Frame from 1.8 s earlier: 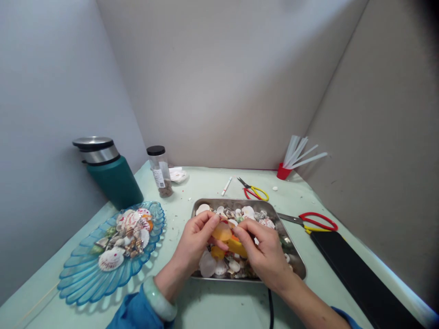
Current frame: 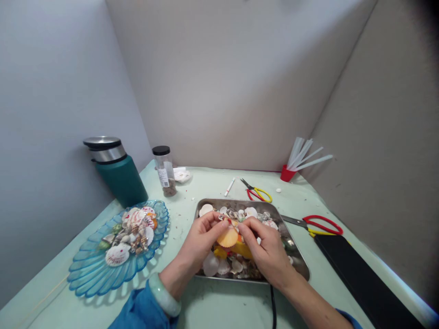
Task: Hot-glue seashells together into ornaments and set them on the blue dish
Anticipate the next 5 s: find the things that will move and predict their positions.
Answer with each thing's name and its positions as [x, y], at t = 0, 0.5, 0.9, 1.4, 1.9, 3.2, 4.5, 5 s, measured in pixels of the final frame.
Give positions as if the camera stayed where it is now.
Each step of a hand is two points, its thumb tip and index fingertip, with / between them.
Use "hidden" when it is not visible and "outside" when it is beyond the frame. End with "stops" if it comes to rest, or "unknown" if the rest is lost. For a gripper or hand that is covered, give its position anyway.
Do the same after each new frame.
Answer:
orange seashell ornament: [228, 235] [207, 217] [203, 215] [209, 217] [211, 218] [211, 216] [212, 216] [206, 211]
yellow hot glue gun: [236, 249] [233, 248] [255, 207] [265, 217] [253, 224] stops
left hand: [231, 221]/[228, 223] [211, 208]/[210, 210] [208, 205]/[209, 208] [215, 208]/[214, 211] [219, 211]/[219, 220] [220, 212]/[219, 221] [216, 215]/[219, 221] [212, 211]/[213, 215]
right hand: [240, 226]/[243, 240] [238, 256]/[239, 241] [258, 225]/[253, 217] [254, 227]/[251, 228] [242, 237]/[241, 236] [240, 238]/[237, 228] [241, 236]/[241, 235] [240, 236]/[239, 232]

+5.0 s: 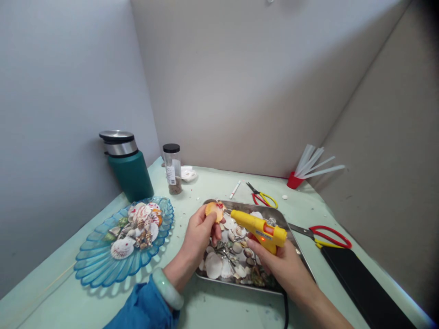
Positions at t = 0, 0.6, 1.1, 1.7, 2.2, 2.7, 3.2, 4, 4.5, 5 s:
orange seashell ornament: [214, 212] [214, 213] [218, 218] [218, 218] [222, 218] [222, 218] [221, 217] [215, 213] stops
yellow hot glue gun: [261, 229] [261, 229] [262, 230] [261, 230] [255, 236] [249, 241] [247, 242] [247, 244] [251, 241] [260, 234]
left hand: [220, 212]/[220, 216] [222, 211]/[222, 218] [228, 215]/[224, 223] [227, 214]/[225, 225] [223, 211]/[229, 222] [225, 213]/[229, 222] [225, 213]/[228, 224] [217, 208]/[221, 215] [219, 209]/[222, 219] [218, 209]/[224, 220]
right hand: [248, 241]/[245, 237] [249, 241]/[248, 240] [249, 240]/[247, 238] [247, 239]/[245, 236] [248, 244]/[247, 238] [254, 250]/[248, 240] [257, 252]/[248, 241] [256, 252]/[247, 241] [254, 249]/[249, 242] [251, 241]/[248, 233]

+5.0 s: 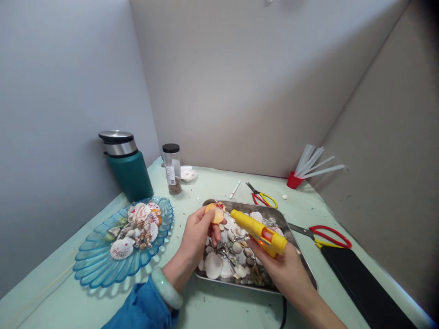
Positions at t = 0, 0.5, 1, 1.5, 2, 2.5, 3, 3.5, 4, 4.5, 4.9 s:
orange seashell ornament: [215, 213] [217, 216] [218, 216] [215, 215] [215, 214] [225, 222] [229, 228] [231, 229] [233, 230] [233, 233] [235, 234]
yellow hot glue gun: [260, 234] [261, 234] [261, 233] [253, 233] [231, 246] [236, 249] stops
left hand: [217, 209]/[224, 220] [220, 211]/[224, 219] [220, 212]/[224, 220] [220, 211]/[221, 217] [218, 210]/[215, 218] [232, 218]/[229, 216] [229, 212]/[227, 216] [229, 215]/[229, 216] [229, 216]/[230, 219] [229, 220]/[230, 225] [232, 220]/[234, 215]
right hand: [250, 242]/[247, 233] [249, 241]/[246, 231] [248, 242]/[246, 230] [246, 241]/[249, 242] [236, 253]/[232, 237] [242, 221]/[240, 231] [245, 225]/[245, 234] [248, 225]/[246, 234] [247, 225]/[245, 230] stops

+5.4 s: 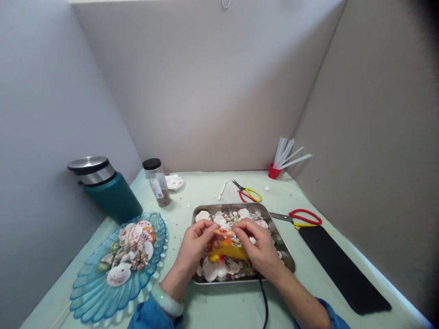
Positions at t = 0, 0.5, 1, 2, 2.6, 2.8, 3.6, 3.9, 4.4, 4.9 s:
orange seashell ornament: [224, 233] [224, 222] [225, 223] [225, 220] [226, 221] [227, 224] [225, 232] [227, 237] [226, 249] [226, 248]
left hand: [218, 226]/[219, 230] [220, 226]/[222, 234] [224, 230]/[222, 235] [222, 228]/[221, 234] [222, 229]/[221, 235] [221, 227]/[220, 237] [219, 226]/[219, 240] [223, 231]/[219, 227] [226, 237]/[228, 234] [224, 236]/[228, 231]
right hand: [237, 230]/[235, 236] [237, 228]/[238, 240] [236, 229]/[237, 238] [234, 233]/[232, 231] [235, 233]/[233, 232] [235, 233]/[233, 234] [238, 234]/[233, 233] [236, 235]/[234, 235] [232, 243]/[228, 237] [231, 241]/[227, 233]

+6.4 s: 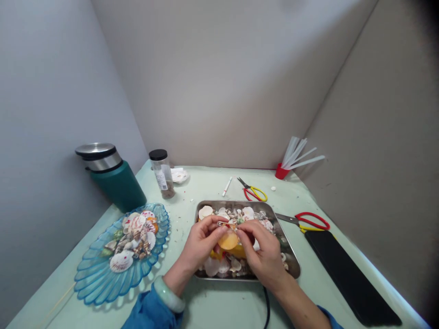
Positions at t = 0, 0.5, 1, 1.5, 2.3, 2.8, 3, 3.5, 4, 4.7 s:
left hand: [229, 226]/[228, 222] [230, 231]/[234, 230] [229, 233]/[231, 236] [231, 230]/[231, 238] [232, 235]/[235, 229] [227, 225]/[229, 228] [226, 225]/[226, 232] [231, 230]/[232, 227] [228, 229]/[227, 222] [226, 227]/[224, 225]

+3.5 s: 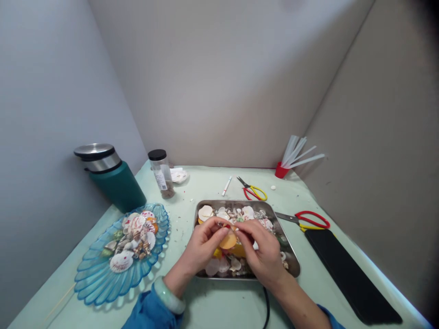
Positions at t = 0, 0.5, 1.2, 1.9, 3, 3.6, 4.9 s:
orange seashell ornament: [228, 239] [227, 238] [226, 238] [226, 237] [226, 239] [225, 240] [208, 221]
left hand: [230, 229]/[231, 227] [227, 229]/[226, 222] [226, 227]/[223, 225] [228, 227]/[227, 217] [228, 229]/[229, 233] [229, 232]/[233, 235] [211, 213]/[213, 212]
right hand: [241, 234]/[235, 229] [241, 233]/[235, 229] [240, 234]/[237, 234] [240, 234]/[237, 233] [240, 237]/[243, 250] [240, 239]/[243, 254] [225, 250]/[235, 247]

